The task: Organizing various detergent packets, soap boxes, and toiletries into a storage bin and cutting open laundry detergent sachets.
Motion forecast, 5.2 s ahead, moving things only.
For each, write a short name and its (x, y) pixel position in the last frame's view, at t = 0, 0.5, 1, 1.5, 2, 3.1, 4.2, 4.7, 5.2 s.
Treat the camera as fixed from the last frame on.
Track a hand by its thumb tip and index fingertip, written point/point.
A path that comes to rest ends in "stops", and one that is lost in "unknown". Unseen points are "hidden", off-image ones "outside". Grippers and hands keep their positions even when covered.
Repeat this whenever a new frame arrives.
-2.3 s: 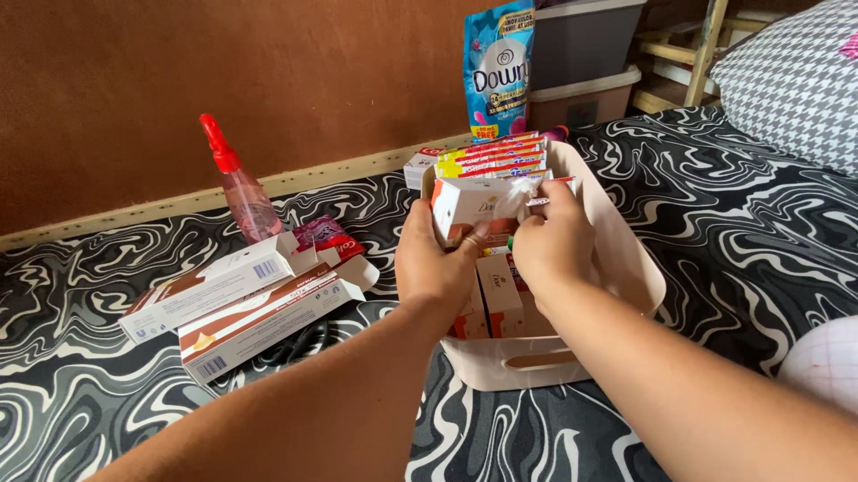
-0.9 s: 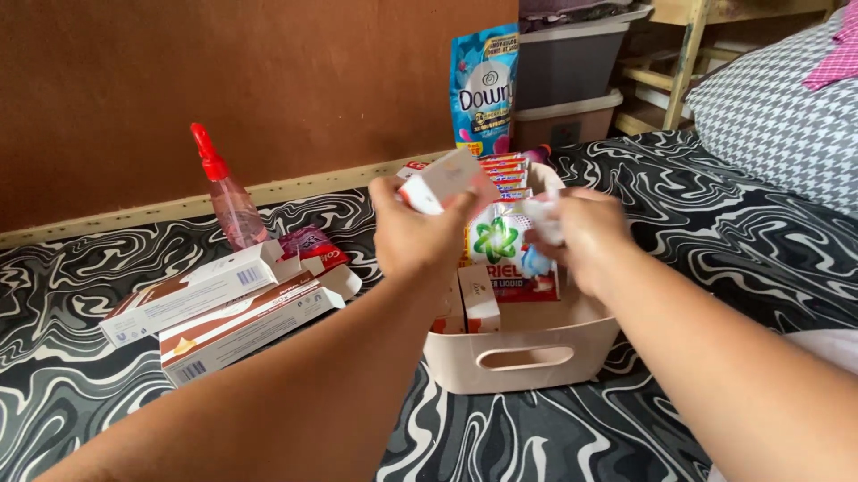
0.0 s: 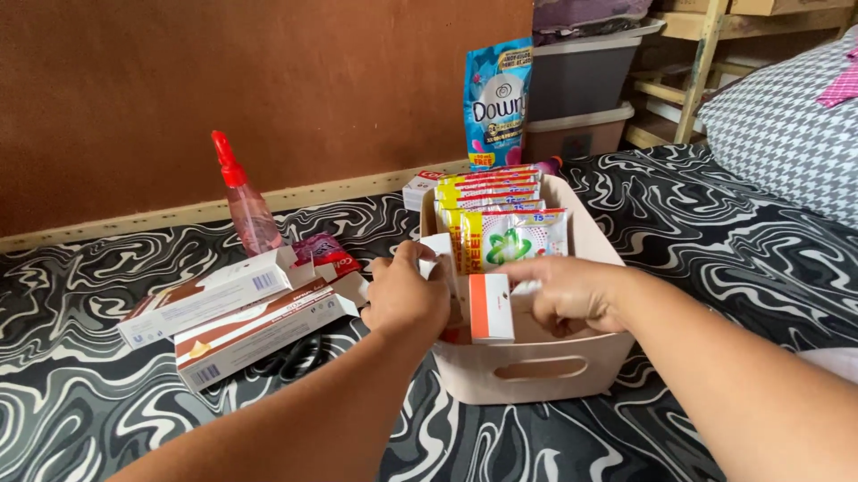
white and orange Dove soap box: (438, 264) (440, 260) (440, 263) (445, 263) (443, 266) (452, 270) (446, 267) (450, 261) (459, 268)
white and orange Dove soap box: (491, 307) (489, 308) (505, 253) (491, 292) (508, 271) (488, 278) (479, 262) (480, 259) (488, 262)
left hand: (448, 264)/(427, 257) (447, 267)/(437, 260) (445, 271)/(421, 258) (457, 274)/(438, 267) (453, 272)/(433, 266) (465, 283)/(430, 257) (472, 319)/(422, 261) (445, 302)/(425, 242) (473, 332)/(430, 245)
right hand: (543, 325)/(486, 286) (501, 359)/(475, 308) (506, 228)/(520, 269) (504, 275)/(508, 292) (512, 247)/(529, 278) (520, 305)/(501, 307) (511, 318)/(495, 301) (520, 317)/(508, 291) (522, 322)/(514, 299)

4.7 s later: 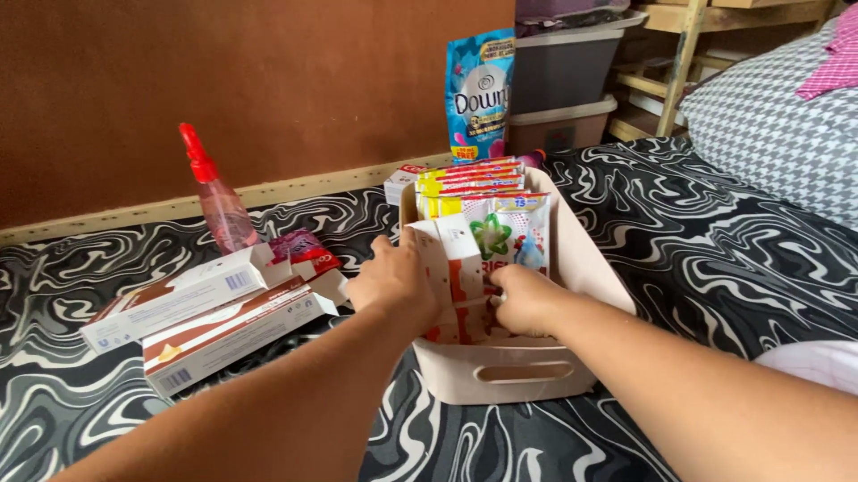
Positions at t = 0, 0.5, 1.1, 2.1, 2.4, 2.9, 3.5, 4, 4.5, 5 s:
white and orange Dove soap box: (429, 257) (437, 265) (405, 112) stops
white and orange Dove soap box: (461, 254) (468, 258) (438, 120) stops
crumpled white wipe: hidden hidden (521, 262) (450, 4) (459, 12) (475, 25) outside hidden hidden hidden
blue Downy pouch: (479, 98) (479, 98) (479, 98) outside (465, 78) outside outside outside outside outside
left hand: (426, 298)/(405, 237) (454, 330)/(410, 240) (383, 237)/(366, 224) (411, 18)/(407, 25) (415, 39)/(406, 44) (410, 35)/(406, 40) outside outside outside outside
right hand: (504, 312)/(492, 286) (506, 317)/(498, 295) (513, 235)/(503, 241) (453, 22)/outside (462, 100)/(453, 89) (470, 36)/(469, 37) outside outside outside outside

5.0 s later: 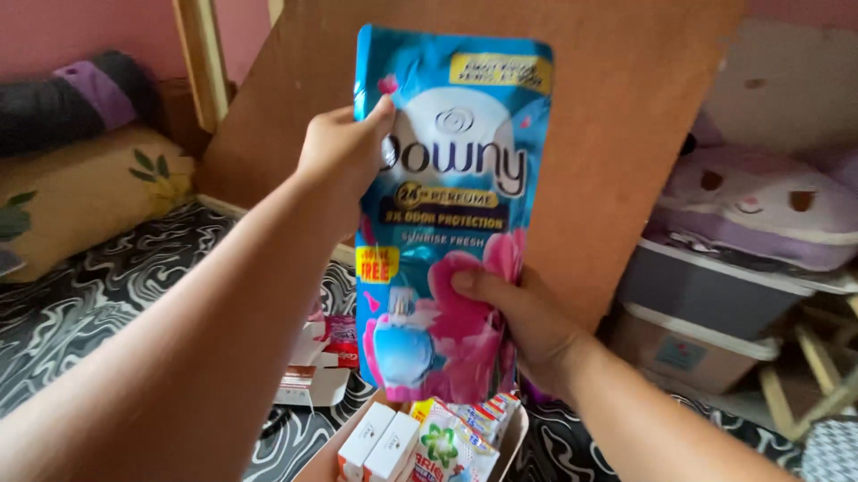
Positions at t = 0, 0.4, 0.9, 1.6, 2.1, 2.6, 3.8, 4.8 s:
crumpled white wipe: hidden hidden hidden (528, 342) (468, 416) outside outside outside
blue Downy pouch: (445, 218) (393, 200) (352, 236) (331, 466) outside outside outside outside
left hand: (391, 95)/(401, 123) (289, 200)/(384, 235) (342, 304)/(354, 293) outside/(341, 472) outside outside outside outside
right hand: (461, 275)/(447, 268) (422, 236)/(404, 238) (380, 260)/(374, 268) (475, 324)/(470, 305) outside outside/(399, 397) outside outside

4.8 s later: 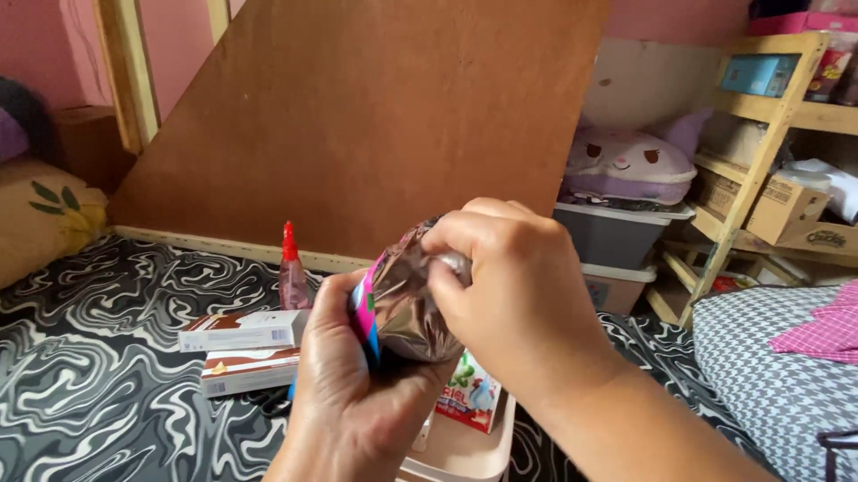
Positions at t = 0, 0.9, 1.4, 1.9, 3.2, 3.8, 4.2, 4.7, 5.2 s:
crumpled white wipe: (453, 265) (388, 231) (414, 144) (507, 170) (402, 232) hidden hidden hidden hidden
blue Downy pouch: (402, 301) (421, 297) (439, 270) (431, 226) (403, 338) (454, 318) (433, 255) (487, 271) (541, 260)
left hand: (371, 260)/(385, 262) (457, 333)/(435, 283) (467, 349)/(453, 260) (445, 320)/(417, 241) (348, 178)/(309, 183) (394, 175)/(474, 197) (352, 119)/(440, 128) (464, 190)/(511, 214) (556, 316)/(551, 215)
right hand: (439, 260)/(435, 245) (385, 225)/(381, 205) (406, 141)/(408, 123) (497, 161)/(485, 172) (369, 254)/(369, 226) (428, 153)/(418, 146) (491, 235)/(469, 222) (549, 177)/(471, 249) (572, 192)/(508, 249)

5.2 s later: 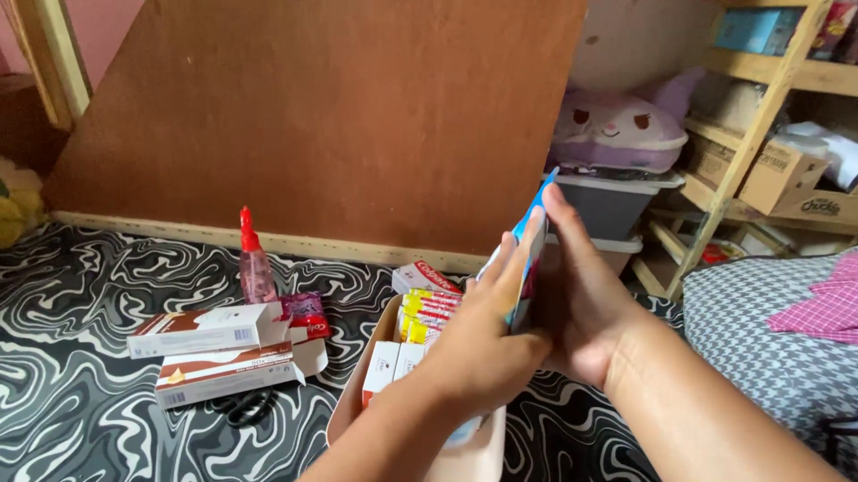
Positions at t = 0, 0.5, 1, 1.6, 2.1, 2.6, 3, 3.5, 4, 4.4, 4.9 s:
blue Downy pouch: (520, 274) (475, 333) (441, 357) (486, 212) (483, 191) (457, 199) (468, 226) (445, 237) (432, 243) (446, 260) (434, 262)
bunch of Ariel detergent sachets: (432, 317) (432, 317) (432, 317) (441, 335) (441, 328) (440, 338) (439, 342) (432, 346) (426, 344) (425, 344) (427, 335)
left hand: (539, 344)/(532, 217) (502, 376)/(494, 290) (415, 349)/(424, 338) (435, 332)/(430, 288) (425, 350)/(431, 295) (421, 359)/(423, 324) (419, 369)/(425, 333) (411, 365)/(425, 343) (401, 363)/(415, 331) (396, 354)/(414, 336) (402, 354)/(413, 327)
right hand: (559, 191)/(480, 259) (493, 278)/(457, 315) (448, 352)/(454, 335) (510, 192)/(506, 186) (513, 167)/(510, 156) (482, 176)/(479, 165) (494, 194)/(489, 188) (466, 221)/(461, 213) (446, 241)/(442, 233) (460, 250)/(465, 249) (449, 261)/(442, 257)

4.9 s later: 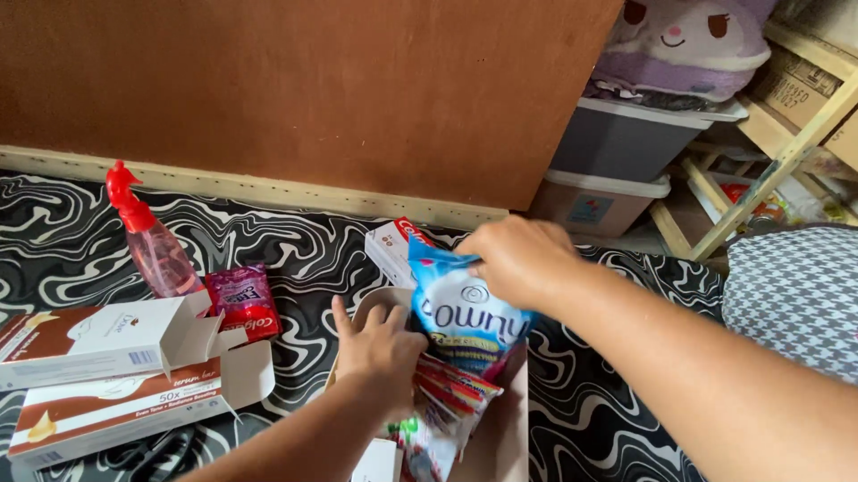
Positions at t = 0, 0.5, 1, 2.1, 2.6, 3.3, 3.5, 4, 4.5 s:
crumpled white wipe: hidden (451, 331) hidden hidden hidden (420, 462) (429, 466) (437, 441) (411, 448)
bunch of Ariel detergent sachets: (442, 402) (434, 396) (413, 398) (409, 375) (400, 360) (394, 372) (393, 378) (393, 365) (408, 369)
left hand: (400, 418)/(415, 362) (404, 440)/(378, 311) (369, 418)/(323, 383) (439, 432)/(362, 384) (410, 391)/(369, 363) (386, 372)/(386, 318) (386, 361)/(356, 362) (408, 473)/(371, 380) (368, 409)/(366, 313)
right hand: (477, 274)/(464, 265) (427, 334)/(426, 331) (456, 395)/(453, 391) (420, 464)/(447, 413) (430, 424)/(426, 394) (393, 443)/(425, 408) (400, 444)/(419, 433) (409, 428)/(408, 442) (412, 431)/(403, 447)

